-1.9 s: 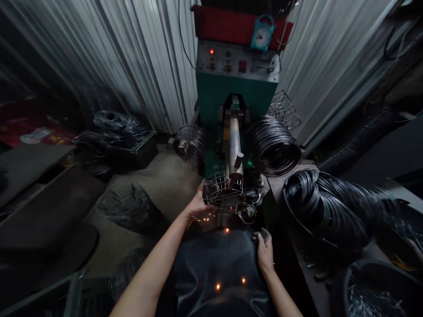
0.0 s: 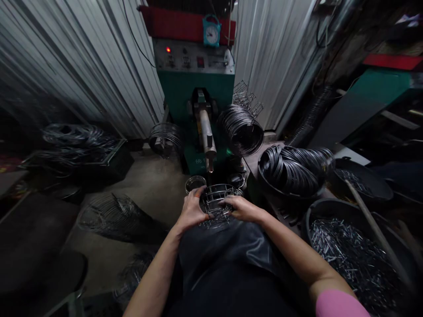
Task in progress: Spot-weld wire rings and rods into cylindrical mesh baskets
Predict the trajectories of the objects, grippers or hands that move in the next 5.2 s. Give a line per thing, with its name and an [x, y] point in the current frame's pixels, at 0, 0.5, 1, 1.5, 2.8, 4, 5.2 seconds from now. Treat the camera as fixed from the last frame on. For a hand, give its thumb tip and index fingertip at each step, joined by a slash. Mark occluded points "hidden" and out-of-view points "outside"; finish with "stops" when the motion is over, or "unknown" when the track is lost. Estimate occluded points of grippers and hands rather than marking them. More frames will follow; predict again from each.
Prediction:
round wire basket: [217, 205] [212, 200] [210, 188] [211, 186] hidden [218, 196] [210, 185]
round wire frame jig: [217, 203] [213, 197] [210, 185] [211, 183] hidden [219, 195] [210, 183]
bunch of short metal rods: [225, 203] [219, 201] [216, 189] [216, 182] [248, 203] [229, 195] [216, 184]
left hand: [211, 215]/[206, 187] [207, 211]/[202, 184] [205, 196]/[200, 173] [207, 190]/[200, 169] unknown
right hand: [224, 211]/[216, 206] [219, 207]/[213, 204] [219, 192]/[210, 190] [217, 185]/[210, 183] [248, 202]/[249, 200] [228, 204]/[225, 198] [218, 188]/[211, 187]

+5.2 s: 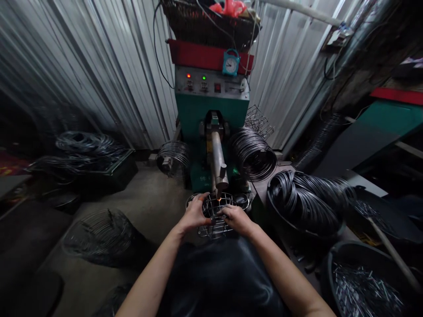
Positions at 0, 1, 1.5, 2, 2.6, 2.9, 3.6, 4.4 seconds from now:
round wire basket: [215, 215] [215, 203] [210, 203] [211, 214] [213, 231] [212, 227] [221, 228] [222, 236]
round wire frame jig: [216, 211] [215, 200] [210, 201] [212, 212] [214, 230] [212, 226] [222, 227] [223, 233]
bunch of short metal rods: [222, 213] [248, 245] [255, 241] [259, 248] [259, 254] [255, 251] [237, 235] [227, 242]
left hand: [211, 221]/[210, 195] [212, 204]/[204, 183] [205, 212]/[193, 197] unknown
right hand: [224, 219]/[216, 217] [249, 241]/[249, 239] [253, 234]/[253, 233] [258, 242]/[256, 238] [258, 244]/[257, 242] [256, 242]/[254, 242] [237, 242]/[232, 234] [225, 249]/[218, 242]

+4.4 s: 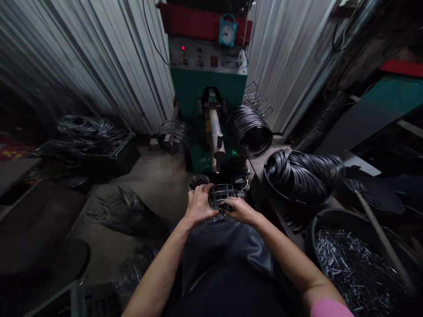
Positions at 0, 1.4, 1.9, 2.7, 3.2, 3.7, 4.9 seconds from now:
round wire basket: [221, 202] [215, 184] [214, 175] [211, 177] [216, 192] stops
round wire frame jig: [222, 199] [215, 181] [215, 173] [212, 175] [217, 191] [220, 194] [218, 190]
bunch of short metal rods: [225, 206] [221, 178] [241, 197] [243, 206] [246, 215] [232, 192] [223, 196]
left hand: [215, 209]/[213, 185] [215, 182]/[209, 165] [213, 175]/[208, 159] [207, 183]/[198, 172] [208, 203]/[203, 180] [213, 205]/[212, 181] [211, 200]/[208, 177]
right hand: [224, 212]/[218, 206] [220, 181]/[218, 177] [240, 197]/[242, 194] [244, 197]/[244, 198] [242, 213]/[242, 212] [229, 200]/[227, 194] [220, 200]/[216, 197]

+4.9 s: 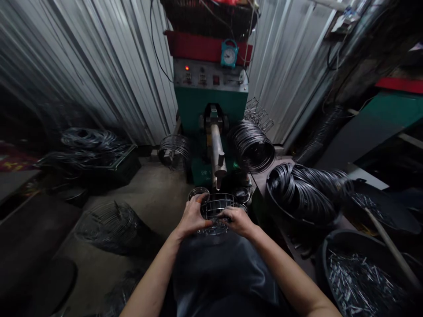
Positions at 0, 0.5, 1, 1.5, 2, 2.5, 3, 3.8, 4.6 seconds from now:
round wire basket: [217, 212] [216, 210] [215, 206] [216, 198] [213, 194] [212, 193] [209, 194] [215, 215] [218, 213]
round wire frame jig: [218, 210] [217, 206] [216, 203] [217, 196] [214, 191] [213, 190] [210, 191] [215, 214] [218, 210]
bunch of short metal rods: [223, 217] [224, 212] [220, 201] [232, 209] [240, 214] [243, 218] [248, 247] [229, 219] [222, 218]
left hand: [210, 220]/[208, 194] [211, 215]/[208, 191] [214, 207]/[209, 185] [214, 200]/[205, 180] [212, 194]/[201, 177] [211, 194]/[203, 175] [206, 198]/[192, 180] [210, 228]/[203, 201] [211, 222]/[210, 196]
right hand: [220, 221]/[216, 218] [220, 216]/[216, 213] [220, 204]/[217, 202] [229, 203]/[231, 201] [238, 206]/[241, 208] [243, 209]/[245, 209] [243, 243]/[240, 241] [226, 231]/[225, 224] [225, 224]/[216, 220]

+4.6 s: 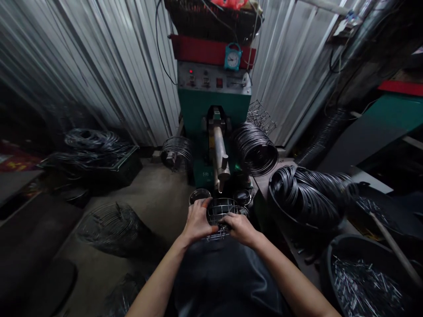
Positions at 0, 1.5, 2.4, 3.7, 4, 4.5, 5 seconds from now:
round wire basket: [220, 217] [217, 205] [212, 197] [219, 210] [215, 209] [213, 213] [174, 245]
round wire frame jig: [221, 213] [218, 202] [213, 197] [218, 207] [215, 207] [215, 205] [212, 208]
bunch of short metal rods: [225, 222] [232, 203] [255, 232] hidden hidden hidden hidden
right hand: [227, 228]/[218, 223] [229, 202]/[230, 194] [253, 221]/[254, 222] [242, 201]/[239, 201] [224, 187]/[224, 190] [226, 180]/[226, 184] [220, 198]/[222, 201]

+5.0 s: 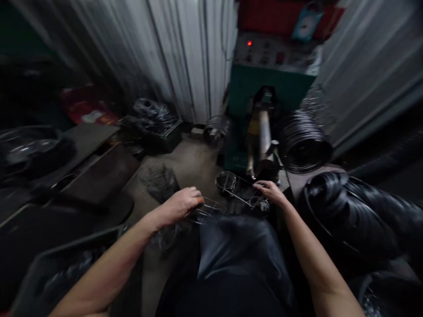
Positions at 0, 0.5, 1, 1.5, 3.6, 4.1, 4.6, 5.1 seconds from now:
round wire basket: [206, 211] [150, 231] [158, 231] [152, 234] hidden hidden hidden hidden
round wire frame jig: [239, 193] [228, 204] [228, 206] [227, 208] [242, 228] stops
left hand: [196, 206]/[201, 208] [137, 223]/[142, 221] [175, 239]/[173, 236] [175, 229]/[174, 225] [223, 164]/[219, 156] [224, 157]/[222, 154] stops
right hand: [253, 186]/[253, 189] [233, 195]/[235, 197] unknown

